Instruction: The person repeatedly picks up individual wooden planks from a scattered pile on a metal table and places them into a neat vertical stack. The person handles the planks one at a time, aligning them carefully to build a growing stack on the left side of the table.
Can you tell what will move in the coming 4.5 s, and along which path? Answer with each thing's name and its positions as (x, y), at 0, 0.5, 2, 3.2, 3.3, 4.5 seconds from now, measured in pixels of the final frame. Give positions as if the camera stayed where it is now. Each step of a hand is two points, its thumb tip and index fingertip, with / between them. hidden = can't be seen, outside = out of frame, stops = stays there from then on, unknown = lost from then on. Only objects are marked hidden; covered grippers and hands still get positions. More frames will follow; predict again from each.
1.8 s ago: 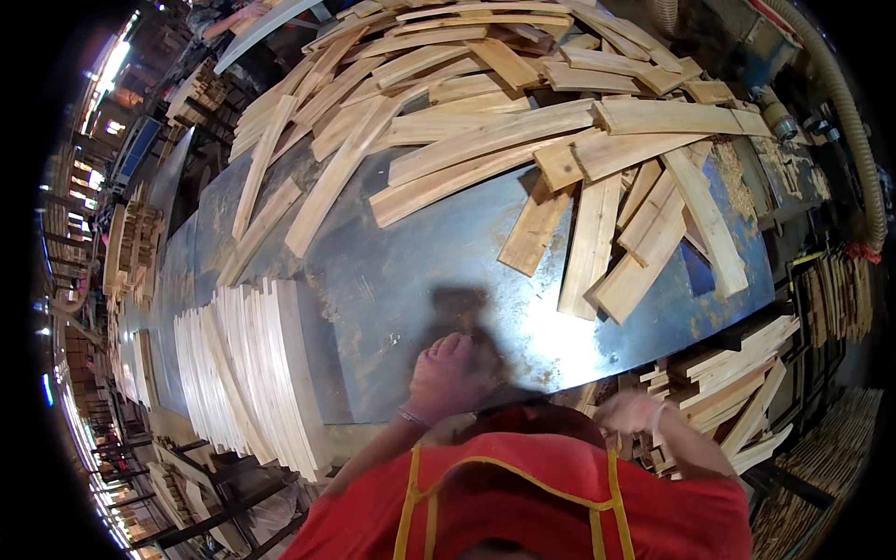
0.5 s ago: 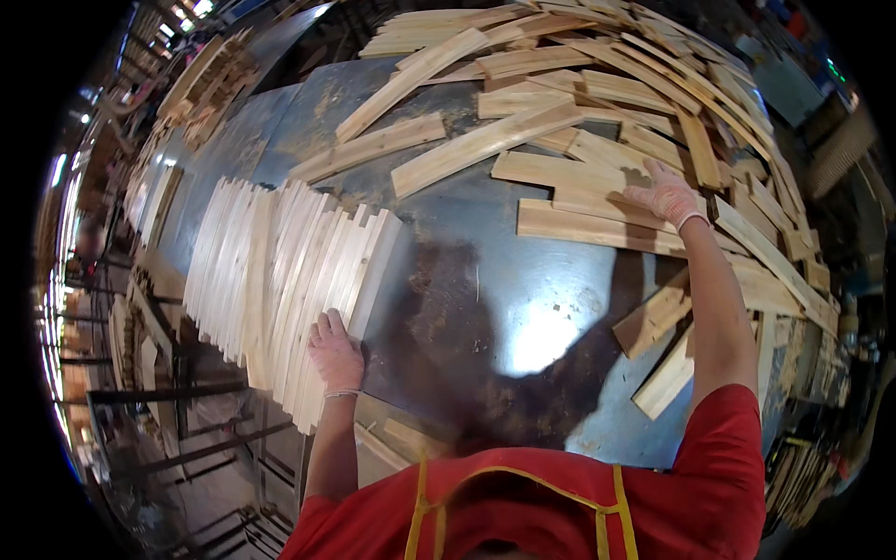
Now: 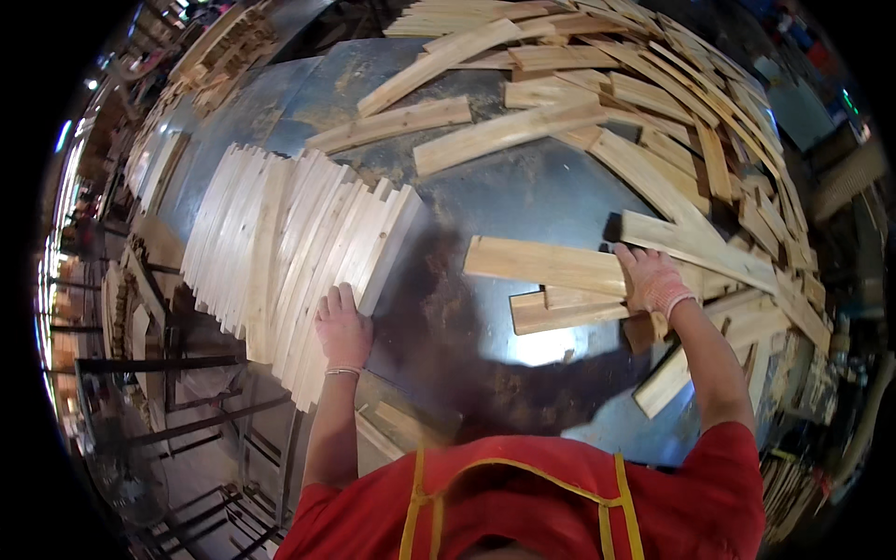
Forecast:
wooden plank: (557, 266) (455, 288) (412, 264) hidden hidden hidden
wooden plank: (574, 309) (604, 310) (604, 310) (478, 333) (467, 327) (506, 286)
wooden plank: (696, 248) (696, 248) (696, 248) (574, 254) (570, 268) (602, 228)
left hand: (368, 320)/(346, 283) (410, 374)/(404, 361) (399, 341)/(381, 316) (443, 432)/(437, 401) (437, 433)/(435, 404) (533, 404)/(538, 369)
right hand: (630, 302)/(621, 246) (549, 327)/(538, 285) (394, 335)/(390, 325) (600, 236)/(596, 192) (593, 241)/(590, 201) (648, 216)/(646, 212)

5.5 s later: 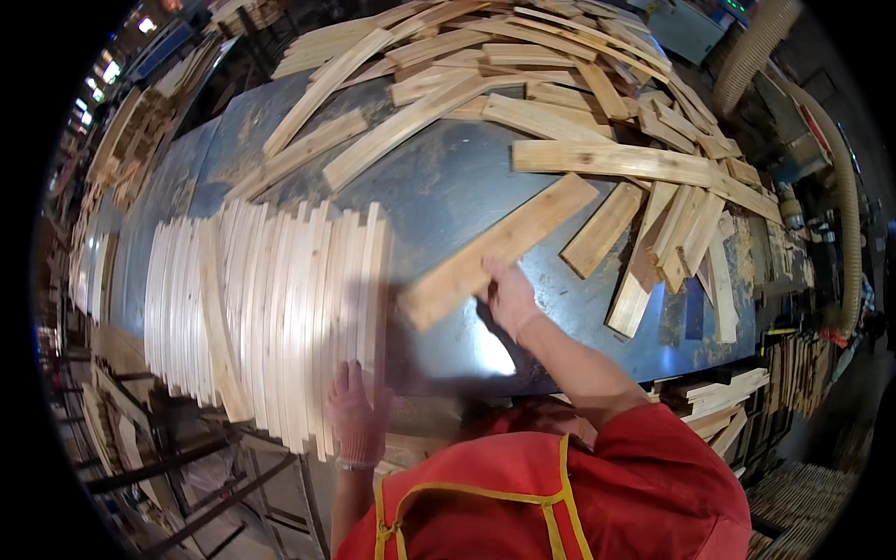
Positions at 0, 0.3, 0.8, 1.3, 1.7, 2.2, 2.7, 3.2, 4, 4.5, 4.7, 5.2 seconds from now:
wooden plank: (375, 308) (374, 328) hidden hidden hidden hidden hidden hidden hidden hidden hidden hidden
wooden plank: (497, 251) (445, 277) (432, 311) (370, 354) hidden hidden hidden hidden hidden hidden hidden hidden
wooden plank: (616, 160) (616, 160) (506, 268) (394, 336) (440, 300) hidden hidden hidden hidden hidden hidden hidden
bundle of wooden planks: hidden hidden hidden (362, 345) (414, 322) (403, 231) (394, 324) (405, 325) (383, 334) (346, 338) stops
wooden plank: hidden hidden hidden hidden hidden hidden (249, 284) (304, 428) (324, 339) hidden hidden hidden
wooden plank: hidden hidden hidden hidden hidden hidden hidden hidden hidden (407, 338) (427, 351) (388, 312)
reddish wooden plank: hidden hidden hidden hidden hidden hidden hidden hidden hidden hidden (389, 343) (330, 309)
left hand: (381, 392)/(355, 364) (464, 384)/(430, 341) (454, 365)/(441, 345) (316, 436)/(326, 430) (368, 370)/(364, 362) (383, 240)/(367, 234) (305, 326)/(345, 298) (302, 414)/(324, 393) (364, 366)/(337, 341) (372, 441)/(390, 441) (358, 433)/(379, 427) (355, 406)/(346, 371)
right hand: (487, 261)/(484, 248) (509, 236)/(512, 214) (510, 266)/(503, 255) (407, 316)/(417, 297) (423, 276)/(429, 258) (402, 204)/(416, 174) (456, 282)/(419, 279) (445, 376)/(449, 325) (403, 369)/(415, 326) (407, 404)/(405, 388) (429, 409)/(433, 382) (381, 404)/(391, 366)

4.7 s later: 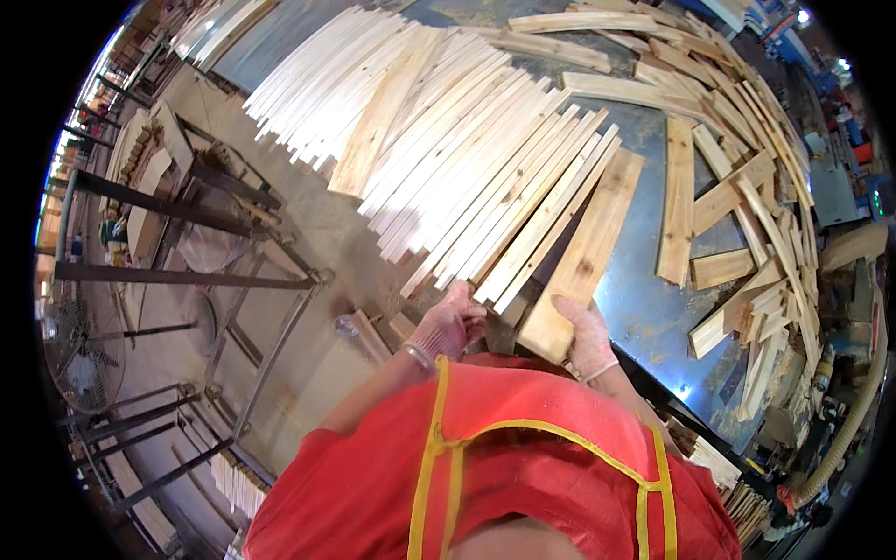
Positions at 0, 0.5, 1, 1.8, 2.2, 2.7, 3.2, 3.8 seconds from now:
bundle of wooden planks: (521, 203) (521, 203) (521, 203) (521, 148) (430, 86) hidden hidden hidden
wooden plank: (585, 252) (587, 199) (567, 236) (560, 158) hidden hidden hidden hidden
reddish wooden plank: (557, 224) (558, 157) (457, 174) (331, 67) stops
row of stacked planks: (399, 126) (399, 126) (399, 126) (408, 95) (360, 65) (359, 73) stops
wooden plank: (678, 200) (678, 200) (678, 200) (678, 200) (678, 200) (678, 200) (568, 161) (441, 112)
wooden plank: hidden (758, 207) (758, 207) (758, 207) (758, 207) (695, 202) (625, 124) (451, 59)
left hand: (466, 282)/(481, 292) (538, 241)/(535, 212) (449, 184)/(437, 184) (498, 196)/(505, 195) (409, 146)/(413, 122) (447, 155)/(457, 123) (535, 222)/(533, 176) (424, 151)/(421, 114)
right hand: (556, 300)/(560, 283) (526, 265)/(545, 244) (592, 224)/(604, 225) (522, 173)/(535, 207) (412, 103)/(448, 123) (677, 217)/(693, 229) (567, 174)/(574, 184) (433, 127)/(438, 136)

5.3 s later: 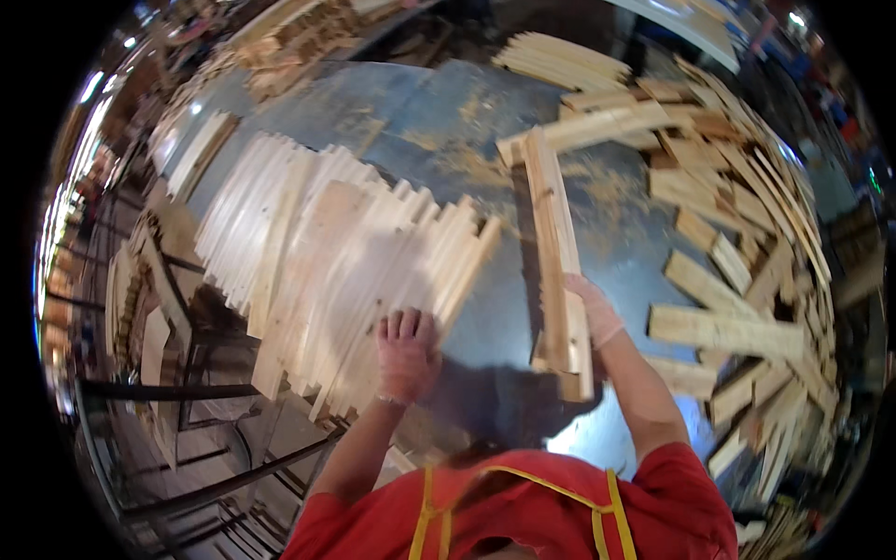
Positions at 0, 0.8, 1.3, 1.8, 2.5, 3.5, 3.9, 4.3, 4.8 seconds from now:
wooden plank: (546, 252) (431, 343) hidden hidden hidden hidden hidden hidden hidden
wooden plank: (567, 266) (446, 353) hidden hidden hidden hidden hidden hidden hidden
wooden plank: (725, 333) (608, 305) (627, 376) (549, 379) (467, 367) hidden hidden hidden hidden
yellowish wooden plank: (669, 375) (669, 375) (669, 375) (669, 375) (609, 404) (536, 386) (490, 382) (418, 322) (364, 323)
wooden plank: hidden hidden (695, 312) (645, 348) (682, 326) (639, 414) (550, 414) (472, 364) (472, 359)
wooden plank: (710, 290) (710, 290) (710, 290) (710, 290) (710, 290) (710, 290) (710, 290) (710, 290) (610, 371)
left hand: (437, 355)/(429, 318) (479, 421)/(473, 380) (543, 403)/(552, 353) (466, 452)/(459, 416) (444, 412)/(436, 375) (517, 435)/(523, 418) (474, 431)/(478, 410) (370, 398)/(377, 377) (564, 400)/(559, 388)
right hand: (559, 278)/(544, 272) (543, 327)/(548, 280) (635, 386)/(623, 331) (635, 335)/(641, 302) (574, 415)/(562, 378) (645, 423)/(609, 424) (514, 454)/(507, 431) (474, 392)/(477, 366) (639, 346)/(644, 328)

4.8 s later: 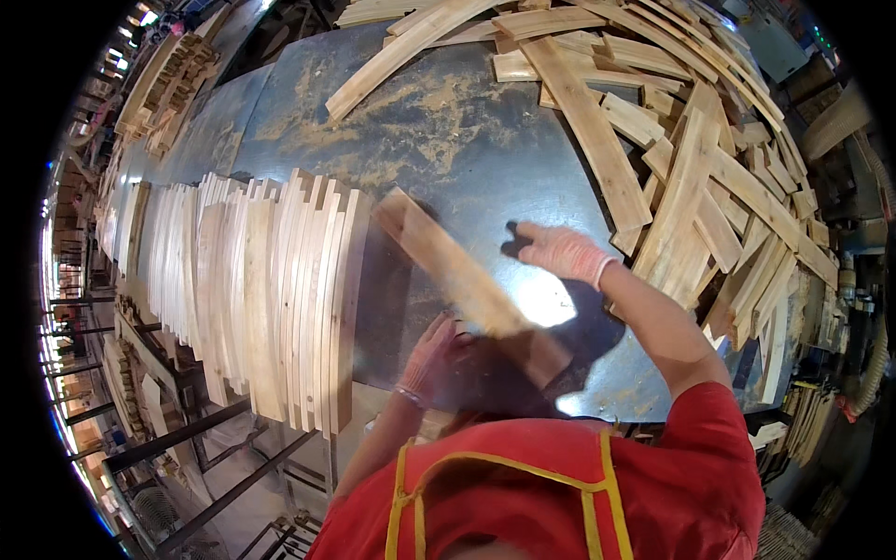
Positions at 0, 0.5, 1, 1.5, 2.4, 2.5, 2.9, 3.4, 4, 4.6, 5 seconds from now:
wooden plank: (472, 286) (472, 294) (420, 321) (340, 333) hidden hidden hidden hidden hidden hidden hidden
wooden plank: (591, 130) (507, 235) (404, 349) (338, 351) hidden hidden hidden hidden hidden hidden hidden
wooden plank: (682, 189) (682, 189) (682, 189) (682, 189) (478, 293) (454, 303) (371, 325) hidden hidden hidden hidden
wooden plank: hidden hidden hidden hidden (526, 212) (502, 232) (420, 294) (403, 293) (403, 293) hidden hidden
wooden plank: hidden hidden hidden hidden (624, 331) (624, 331) (624, 331) (544, 300) (372, 332) hidden hidden
wooden plank: hidden hidden hidden hidden hidden hidden hidden (651, 237) (623, 226) (453, 298) (391, 327)
wooden plank: hidden hidden hidden hidden hidden hidden hidden hidden hidden (593, 283) (581, 300)
left hand: (452, 328)/(451, 315) (460, 348)/(427, 319) (415, 397)/(431, 374) (418, 398)/(382, 362) (481, 329)/(477, 312) (461, 334)/(457, 321) (391, 377)/(366, 352) (477, 385)/(460, 346) (387, 377)/(370, 360) (423, 401)/(384, 359) (397, 383)/(382, 349)
right hand: (522, 246)/(532, 223) (531, 307)/(558, 251) (437, 381)/(440, 326) (386, 327)/(385, 288) (522, 283)/(517, 266) (495, 317)/(494, 290) (410, 392)/(397, 366) (530, 332)/(543, 261) (616, 242)/(589, 189) (457, 179)/(463, 186) (498, 301)/(502, 244)

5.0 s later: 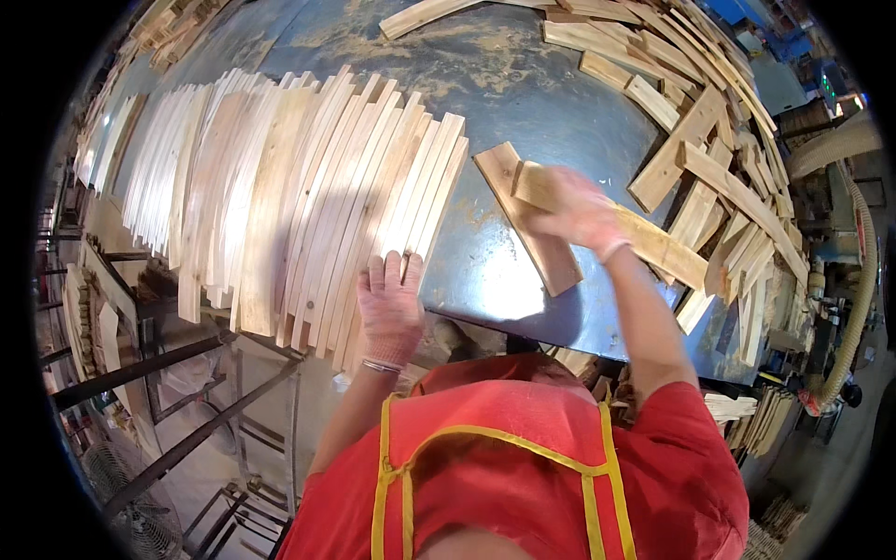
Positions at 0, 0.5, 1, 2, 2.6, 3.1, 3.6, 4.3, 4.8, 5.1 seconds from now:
short wooden plank: (529, 220) (531, 207) (488, 219) hidden hidden hidden hidden hidden hidden hidden
wooden plank: (431, 224) (428, 244) hidden hidden hidden hidden hidden hidden hidden hidden
wooden plank: (616, 224) (676, 163) (585, 167) (470, 237) hidden hidden hidden hidden hidden hidden
wooden plank: hidden hidden hidden (655, 239) (600, 250) (495, 229) (495, 235) hidden hidden hidden
wooden plank: hidden hidden hidden (688, 161) (669, 165) (700, 178) (724, 189) (600, 223) (480, 262) hidden
wooden plank: (678, 147) (678, 147) (678, 147) (678, 147) (678, 147) (678, 147) (678, 147) (662, 211) (501, 264) hidden
bundle of wooden planks: hidden hidden hidden hidden hidden hidden hidden hidden (461, 267) (506, 251)
left hand: (416, 295)/(408, 253) (577, 286)/(573, 246) (481, 287)/(454, 261) (585, 298)/(582, 244) (538, 327)/(542, 277) (472, 334)/(455, 291) (539, 318)/(535, 271) (560, 322)/(544, 278) (363, 359)/(345, 359) (452, 383)/(450, 389)
right hand: (538, 218)/(546, 168) (671, 179)/(670, 131) (605, 201)/(598, 146) (613, 288)/(638, 260) (666, 194)/(675, 177) (487, 257)/(490, 256) (659, 171)/(659, 168) (673, 181)/(660, 177) (505, 256)/(496, 247) (532, 227)/(536, 212)

